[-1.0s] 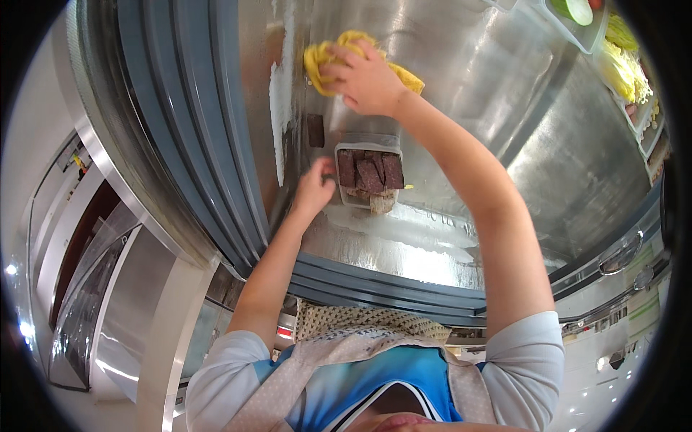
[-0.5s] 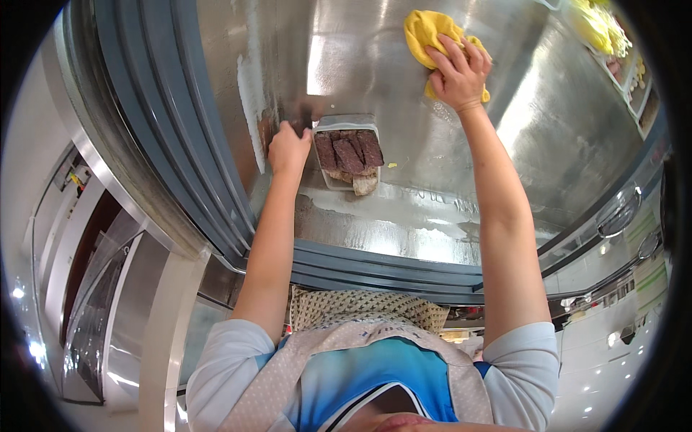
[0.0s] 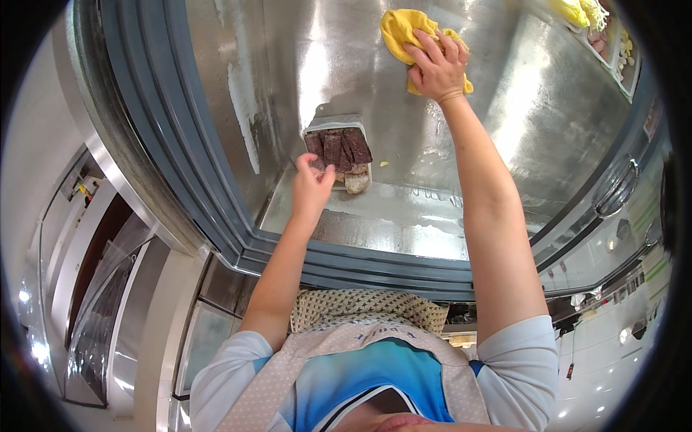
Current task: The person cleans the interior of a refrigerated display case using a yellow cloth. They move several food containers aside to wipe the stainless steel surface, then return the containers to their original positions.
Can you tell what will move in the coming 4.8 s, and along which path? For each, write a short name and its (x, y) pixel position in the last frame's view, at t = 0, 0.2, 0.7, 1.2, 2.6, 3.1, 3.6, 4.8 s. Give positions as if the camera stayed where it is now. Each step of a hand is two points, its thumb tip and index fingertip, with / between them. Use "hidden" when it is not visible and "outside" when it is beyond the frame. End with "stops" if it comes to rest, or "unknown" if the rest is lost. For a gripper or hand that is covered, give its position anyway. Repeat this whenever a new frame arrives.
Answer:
yellow cloth: (416, 43) (413, 41) (307, 36) (388, 137) (497, 27) (375, 143) (503, 127) (322, 129)
clear plastic container of dark red and beige food slabs: (339, 153) (339, 153) (341, 161) (323, 177) (320, 57) (319, 18) outside hidden
dark red food slab: (314, 145) (314, 145) (316, 160) (286, 177) (272, 54) (275, 15) hidden hidden
thin white food strand: hidden hidden hidden hidden (286, 110) hidden hidden (263, 180)
left hand: (333, 171)/(314, 163) (317, 179)/(306, 168) (318, 185)/(318, 175) (294, 202)/(297, 187) (289, 90)/(287, 75) (308, 81)/(307, 79) (282, 3)/outside (224, 156)/(230, 134)
right hand: (419, 63)/(409, 49) (416, 61)/(404, 43) (299, 65)/(284, 59) (378, 156)/(368, 158) (484, 31)/(487, 13) (368, 158)/(358, 146) (507, 122)/(518, 108) (341, 143)/(325, 143)

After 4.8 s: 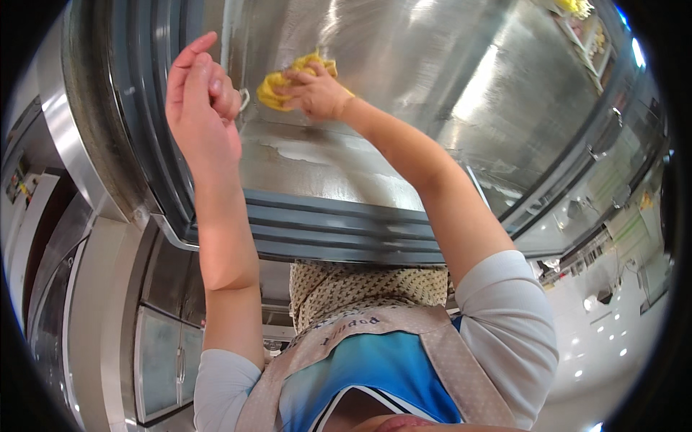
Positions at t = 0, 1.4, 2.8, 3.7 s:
yellow cloth: (290, 84) (299, 100) (352, 111) (379, 113)
thin white food strand: (245, 99) (232, 93) hidden (234, 107)
left hand: (202, 58)/(215, 37) (152, 51)/(163, 31) (159, 45)/(178, 21) (170, 43)/(190, 22)
right hand: (310, 101)/(292, 100) (322, 126)/(290, 101) (370, 134)/(341, 113) (381, 114)/(361, 96)

